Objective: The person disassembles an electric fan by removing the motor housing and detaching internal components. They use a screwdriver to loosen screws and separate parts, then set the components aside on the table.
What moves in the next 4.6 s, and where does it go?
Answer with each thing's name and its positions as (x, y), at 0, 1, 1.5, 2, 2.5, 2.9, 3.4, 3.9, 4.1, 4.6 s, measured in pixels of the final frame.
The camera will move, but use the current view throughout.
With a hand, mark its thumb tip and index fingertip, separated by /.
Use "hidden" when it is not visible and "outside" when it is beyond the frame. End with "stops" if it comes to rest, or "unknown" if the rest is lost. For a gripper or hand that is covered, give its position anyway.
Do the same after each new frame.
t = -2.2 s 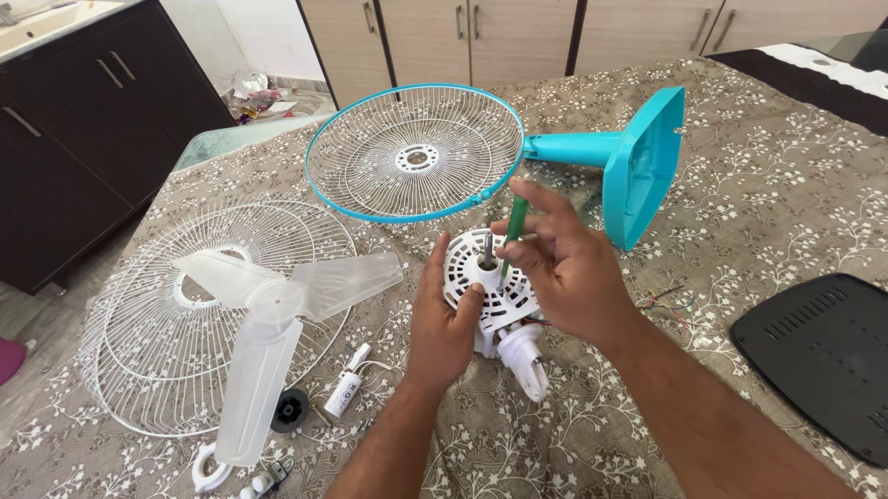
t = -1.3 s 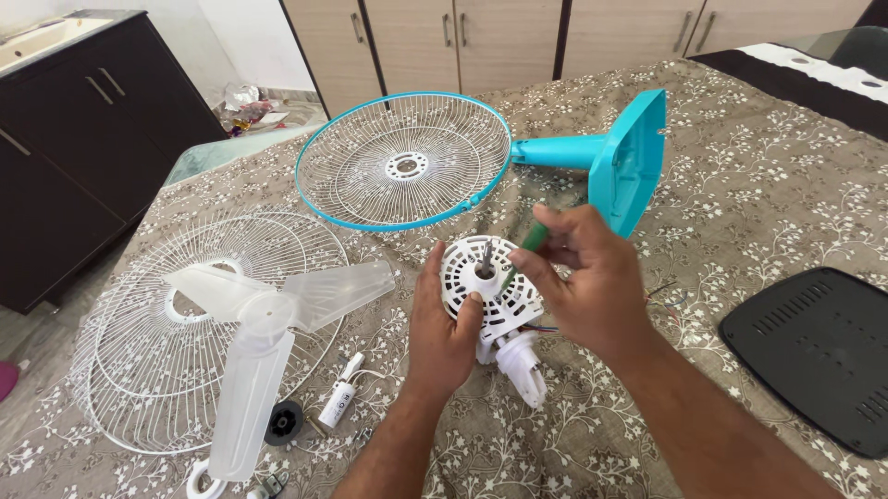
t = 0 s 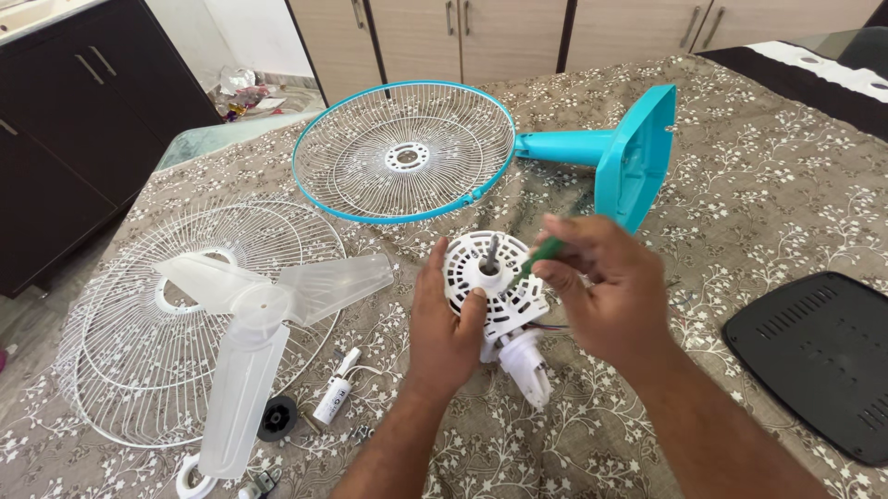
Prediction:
green-handled screwdriver: (533, 263) (517, 247) (521, 251) (516, 250) (510, 248) (510, 244) (524, 248) (504, 256) (503, 264) (528, 246)
left hand: (477, 293)/(439, 238) (474, 289)/(435, 240) (473, 288)/(432, 239) (473, 287)/(432, 238) (472, 290)/(437, 250) (468, 288)/(440, 253) (469, 291)/(441, 260) (467, 291)/(439, 260) (465, 296)/(448, 262) (468, 293)/(446, 262)
right hand: (539, 269)/(546, 230) (492, 254)/(520, 217) (495, 257)/(526, 218) (495, 258)/(522, 215) (496, 256)/(519, 206) (496, 257)/(524, 200) (499, 252)/(544, 200) (486, 263)/(515, 216) (484, 273)/(512, 229) (512, 262)/(549, 199)

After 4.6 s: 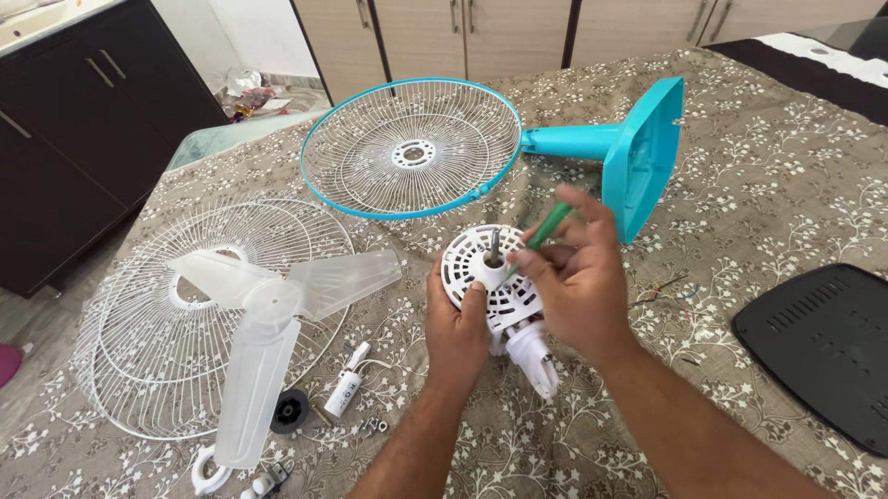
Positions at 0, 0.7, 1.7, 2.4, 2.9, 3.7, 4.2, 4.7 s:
green-handled screwdriver: (536, 241) (524, 242) (526, 246) (535, 252) (527, 259) (524, 262) (549, 257) (572, 227)
right hand: (519, 257)/(557, 194) (521, 259)/(528, 192) (522, 261)/(532, 199) (510, 249)/(550, 204) (520, 268)/(536, 224) (514, 272)/(533, 225) (529, 264)/(570, 216) (562, 228)/(608, 181)

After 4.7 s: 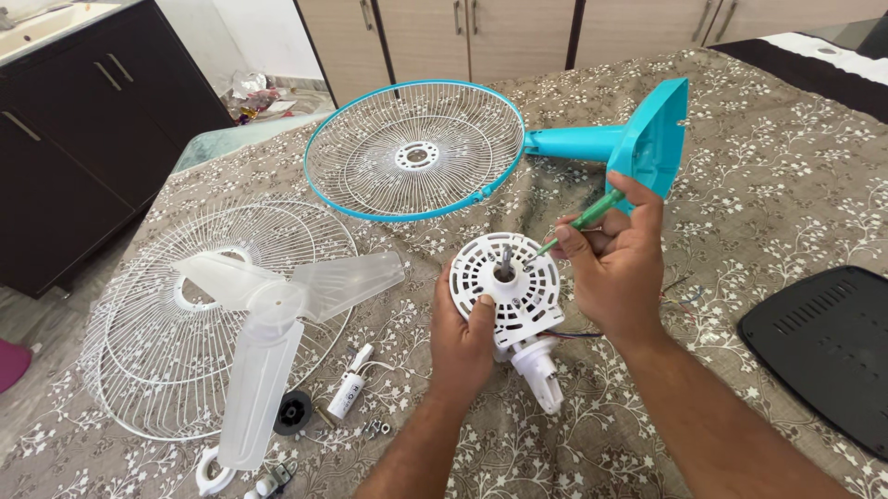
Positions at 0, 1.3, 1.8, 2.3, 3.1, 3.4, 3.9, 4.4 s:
white fan motor assembly: (508, 298) (510, 301) (518, 312) (531, 320) (527, 319) (527, 317) (519, 312) (511, 301)
green-handled screwdriver: (574, 227) (541, 231) (572, 229) (572, 232) (551, 240) (550, 238) (568, 226) (561, 250)
left hand: (484, 299)/(462, 260) (485, 299)/(471, 258) (495, 317)/(477, 263) (510, 324)/(492, 266) (507, 321)/(486, 263) (505, 321)/(482, 263) (497, 313)/(477, 262) (488, 296)/(475, 254)
right hand: (564, 229)/(610, 181) (529, 241)/(543, 185) (549, 240)/(596, 182) (550, 243)/(596, 186) (538, 251)/(568, 196) (538, 246)/(567, 198) (548, 232)/(600, 183) (553, 259)/(584, 205)

